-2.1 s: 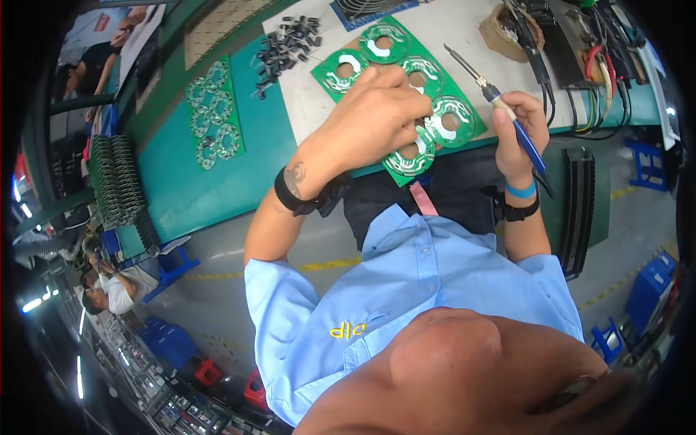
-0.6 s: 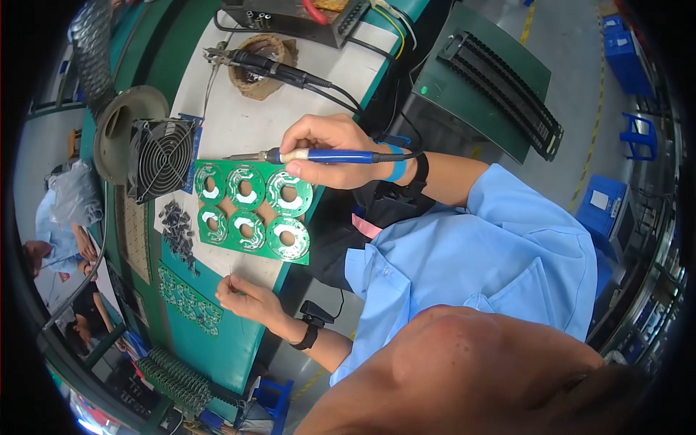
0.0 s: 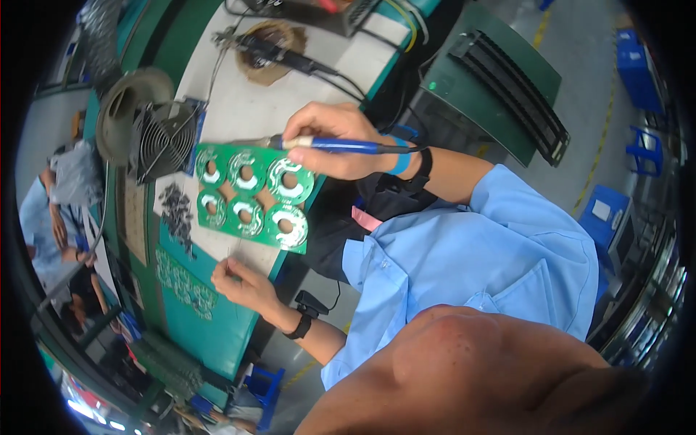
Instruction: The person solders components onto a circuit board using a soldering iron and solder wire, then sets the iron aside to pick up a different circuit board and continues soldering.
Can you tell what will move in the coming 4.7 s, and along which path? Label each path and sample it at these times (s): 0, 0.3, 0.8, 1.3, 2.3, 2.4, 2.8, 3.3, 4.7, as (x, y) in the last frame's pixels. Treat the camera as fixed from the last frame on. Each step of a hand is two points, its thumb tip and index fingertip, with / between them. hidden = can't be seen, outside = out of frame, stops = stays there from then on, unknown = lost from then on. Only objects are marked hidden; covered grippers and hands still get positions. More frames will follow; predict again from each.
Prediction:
blue-handled soldering iron: (304, 142) (311, 137) (368, 121) (440, 36) (441, 28) (431, 47) (370, 143) (370, 156) (370, 206)
thin solder wire: (231, 254) (232, 255) (233, 252) (234, 250) (242, 245) (243, 245) (246, 243) (273, 224) (286, 211)
left hand: (228, 259)/(226, 261) (233, 257)/(230, 259) (236, 254)/(234, 256) (237, 252)/(234, 254) (241, 247)/(238, 249) (241, 245)/(238, 247) (249, 245)/(246, 249) (275, 231)/(267, 232) (286, 219)/(278, 216)
right hand: (294, 159)/(289, 139) (302, 152)/(293, 132) (364, 120)/(360, 100) (430, 33)/(427, 22) (484, 28)/(455, 23) (464, 43)/(437, 40) (375, 141)/(367, 126) (371, 161)/(364, 137) (372, 212)/(355, 209)

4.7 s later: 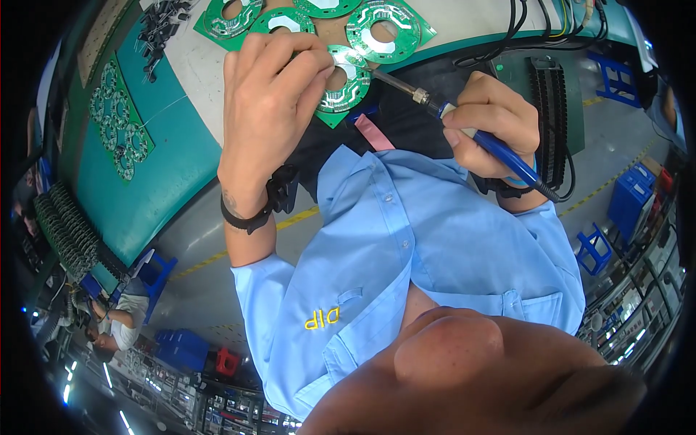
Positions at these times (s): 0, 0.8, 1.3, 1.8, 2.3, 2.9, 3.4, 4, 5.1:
blue-handled soldering iron: (462, 123) (458, 133) (458, 134) (459, 132) (487, 137) (545, 2) outside (504, 7) (499, 77)
thin solder wire: (335, 65) (337, 65) (342, 65) (342, 64) (332, 63) (282, 64) (258, 69) (267, 70) (274, 58)
left hand: (324, 75)/(325, 63) (321, 74)/(326, 61) (328, 74)/(333, 62) (328, 75)/(332, 61) (320, 70)/(325, 57) (279, 74)/(271, 68) (256, 76)/(245, 76) (265, 76)/(254, 74) (269, 68)/(263, 58)
right hand: (451, 131)/(449, 115) (445, 130)/(444, 125) (443, 133)/(443, 124) (444, 131)/(443, 123) (475, 134)/(478, 131) outside outside outside (511, 88)/(505, 67)

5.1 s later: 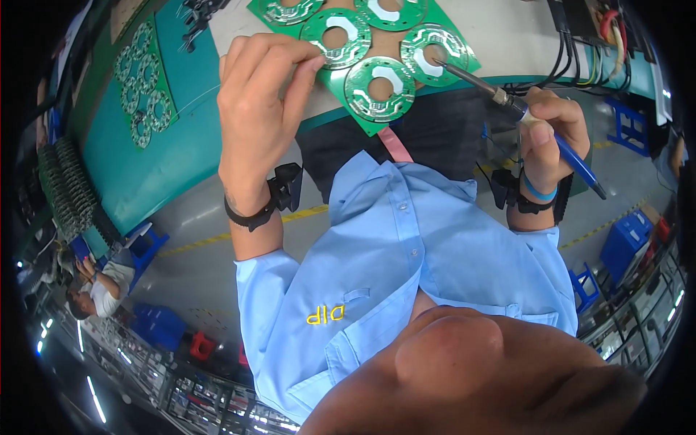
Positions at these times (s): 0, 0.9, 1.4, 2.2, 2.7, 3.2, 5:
blue-handled soldering iron: (527, 116) (497, 84) (509, 73) (521, 100) (498, 60) (489, 66) (486, 49)
thin solder wire: (325, 55) (330, 50) (337, 55) (350, 84) (331, 59) (334, 49) (347, 49)
left hand: (317, 64)/(315, 54) (323, 62)/(321, 60) (330, 65)/(327, 64) (344, 89)/(342, 88) (325, 66)/(322, 63) (325, 59)/(322, 53) (339, 59)/(337, 53)
right hand: (537, 129)/(534, 108) (496, 86)/(500, 69) (507, 66)/(507, 55) (529, 101)/(527, 84) (492, 57)/(491, 45) (478, 65)/(481, 53) (483, 43)/(479, 34)

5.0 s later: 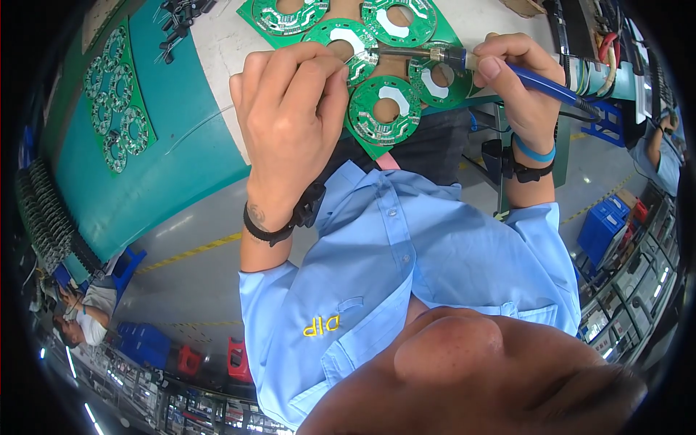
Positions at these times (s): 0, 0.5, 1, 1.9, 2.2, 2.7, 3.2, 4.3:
blue-handled soldering iron: (487, 66) (487, 67) (486, 67) (545, 46) (534, 90) (491, 98) (492, 100) (487, 46)
thin solder wire: (348, 62) (349, 62) (347, 59) (344, 55) (340, 51) (342, 47) (340, 47) (333, 51)
right hand: (485, 61)/(480, 50) (484, 64)/(480, 52) (482, 63)/(480, 53) (543, 54)/(546, 38) (536, 89)/(537, 71) (485, 110)/(488, 92) (486, 115)/(486, 93) (459, 78)/(456, 48)

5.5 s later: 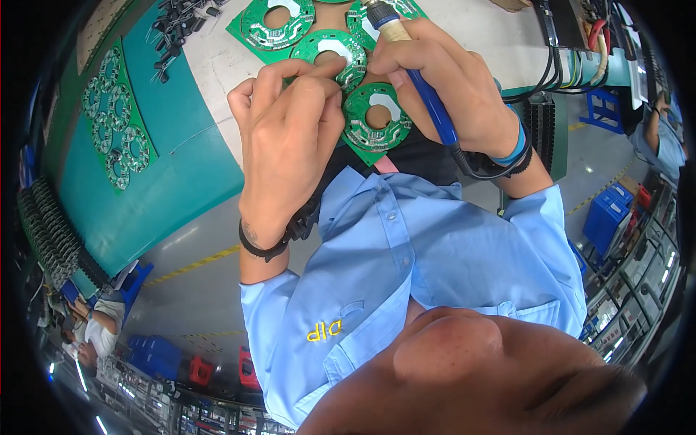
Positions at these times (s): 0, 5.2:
blue-handled soldering iron: (400, 46) (470, 103)
left hand: (332, 97)/(334, 89) (327, 67)/(331, 56)
right hand: (392, 67)/(377, 58) (459, 112)/(463, 94)

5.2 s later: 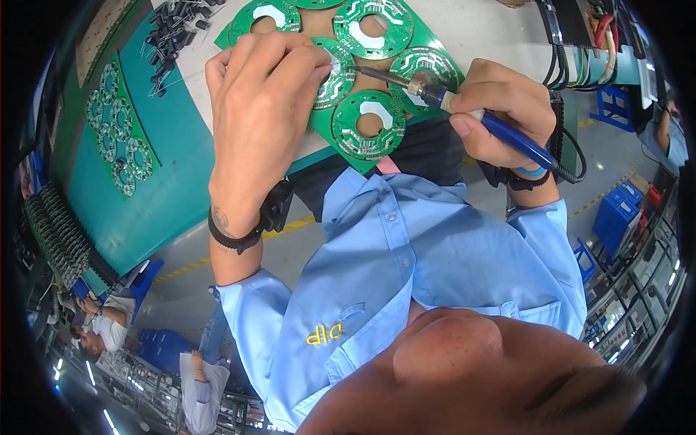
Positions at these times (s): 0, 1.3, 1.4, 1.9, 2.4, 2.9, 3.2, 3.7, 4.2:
blue-handled soldering iron: (465, 110) (529, 65) (516, 75) (502, 77) (500, 75) (475, 64) (465, 52) (443, 48) (435, 43)
thin solder wire: (332, 65) (286, 58) (292, 57) (303, 56) (262, 58) (272, 31) (269, 38) (275, 39) (279, 39)
left hand: (320, 74)/(322, 64) (279, 69)/(273, 57) (281, 67)/(276, 55) (291, 61)/(292, 51) (252, 67)/(246, 61) (262, 36)/(258, 26) (264, 43)/(261, 34) (265, 50)/(262, 43) (271, 50)/(271, 40)
right hand: (455, 119)/(458, 100) (534, 74)/(534, 51) (518, 82)/(518, 58) (501, 95)/(505, 71) (506, 87)/(502, 61) (488, 79)/(475, 45) (479, 63)/(462, 35) (450, 60)/(426, 33) (442, 46)/(417, 28)

